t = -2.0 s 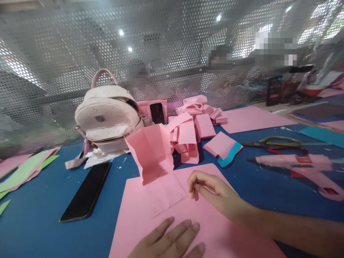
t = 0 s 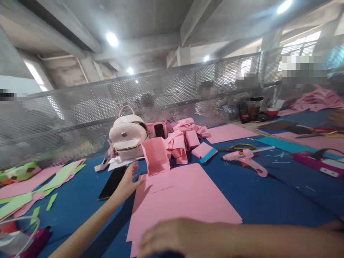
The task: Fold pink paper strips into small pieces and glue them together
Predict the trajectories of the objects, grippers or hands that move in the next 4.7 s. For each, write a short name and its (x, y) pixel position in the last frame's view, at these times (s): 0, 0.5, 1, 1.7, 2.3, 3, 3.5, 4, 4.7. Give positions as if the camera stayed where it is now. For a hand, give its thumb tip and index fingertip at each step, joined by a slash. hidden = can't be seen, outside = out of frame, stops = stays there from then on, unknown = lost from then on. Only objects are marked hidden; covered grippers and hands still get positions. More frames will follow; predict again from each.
creased pink paper piece with folded sides: (158, 165) (158, 165) (156, 173) (155, 179) (157, 172) (168, 177) stops
left hand: (145, 177)/(139, 164) (150, 170)/(144, 157) (146, 175)/(147, 176) (149, 172)/(149, 175) (148, 168)/(149, 168) (165, 180)/(165, 176) (164, 187)/(167, 176) (163, 180)/(165, 181) (166, 181)/(166, 188)

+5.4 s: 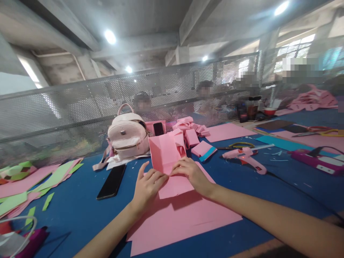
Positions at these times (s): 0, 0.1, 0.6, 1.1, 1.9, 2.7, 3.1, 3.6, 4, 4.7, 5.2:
left hand: (162, 176)/(169, 177) (165, 177)/(169, 178) (165, 179)/(170, 180) (165, 181)/(171, 182) (165, 185)/(164, 193) (165, 187)/(165, 193) (168, 189)/(166, 191) (169, 191)/(165, 190) (171, 193)/(165, 189) (171, 191)/(165, 189) (169, 189)/(165, 190)
right hand: (176, 172)/(169, 177) (175, 173)/(169, 178) (180, 179)/(172, 179) (178, 178)/(172, 182) (177, 181)/(177, 188) (183, 185)/(179, 187) (181, 186)/(177, 187) (185, 184)/(178, 187) (186, 182)/(175, 185) stops

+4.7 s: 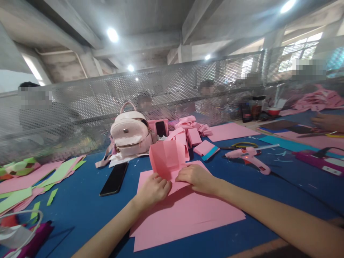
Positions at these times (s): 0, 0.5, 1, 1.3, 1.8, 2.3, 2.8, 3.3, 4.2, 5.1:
left hand: (173, 189)/(168, 187) (172, 187)/(168, 188) (167, 182)/(167, 185) (165, 182)/(166, 185) (166, 190)/(171, 174) (172, 191)/(173, 177) (168, 190)/(171, 184) (169, 191)/(173, 184) (166, 187)/(175, 182) (167, 187)/(174, 183)
right hand: (190, 181)/(177, 184) (190, 180)/(177, 183) (189, 180)/(176, 181) (189, 181)/(175, 179) (187, 182)/(173, 176) (186, 184)/(171, 179) stops

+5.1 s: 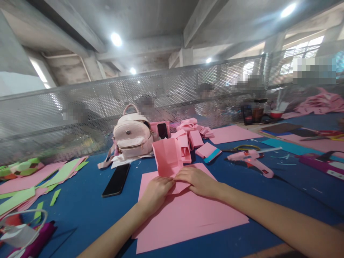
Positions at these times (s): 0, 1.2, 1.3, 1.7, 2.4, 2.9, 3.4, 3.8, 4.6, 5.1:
creased pink paper piece with folded sides: (170, 166) (172, 161) (173, 161) (171, 162) (165, 177) (173, 188) (177, 188) (176, 187) (174, 211) (176, 212)
left hand: (169, 189)/(176, 185) (159, 176)/(169, 176) (156, 177)/(168, 177) (150, 176)/(156, 178) (141, 166)/(138, 170) (149, 166)/(149, 166) (152, 164)/(158, 153) (164, 174)/(163, 166) (170, 183)/(169, 171) (168, 191)/(172, 177)
right hand: (192, 184)/(174, 183) (184, 172)/(175, 171) (185, 171)/(175, 170) (189, 171)/(175, 170) (185, 165)/(180, 159) (182, 168)/(178, 162) (183, 168)/(180, 164) (186, 165)/(183, 165) (180, 177)/(178, 174) (182, 184)/(188, 185)

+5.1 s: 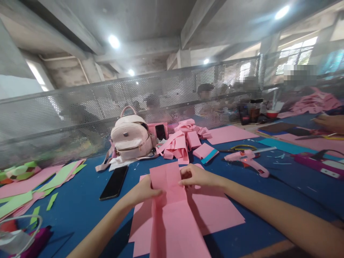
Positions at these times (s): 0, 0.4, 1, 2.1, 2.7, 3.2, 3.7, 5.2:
creased pink paper piece with folded sides: (173, 214) (167, 211) (174, 208) (172, 169) (168, 170) (179, 174) (181, 176) (179, 167)
left hand: (164, 193)/(169, 178) (166, 197)/(167, 191) (165, 201)/(172, 191) (158, 190)/(147, 164) (158, 171)/(155, 170) (153, 161)/(149, 146) (164, 211)/(174, 193) (165, 200)/(176, 194)
right hand: (178, 185)/(184, 186) (184, 192)/(187, 194) (187, 195)/(195, 191) (185, 183)/(186, 191) (190, 176)/(184, 164) (189, 186)/(185, 194) (195, 199)/(191, 194) (179, 185)/(177, 181)

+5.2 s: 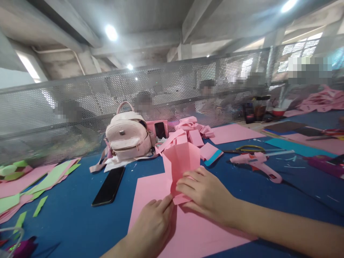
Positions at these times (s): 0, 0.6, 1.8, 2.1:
creased pink paper piece with folded sides: (182, 172) (176, 166) stops
left hand: (165, 212)/(177, 204) (168, 214)/(175, 205) (165, 215)/(173, 206) (168, 216)/(171, 218)
right hand: (182, 195)/(179, 190) (181, 182)/(177, 179) (176, 189)/(176, 181) (176, 185)/(173, 181)

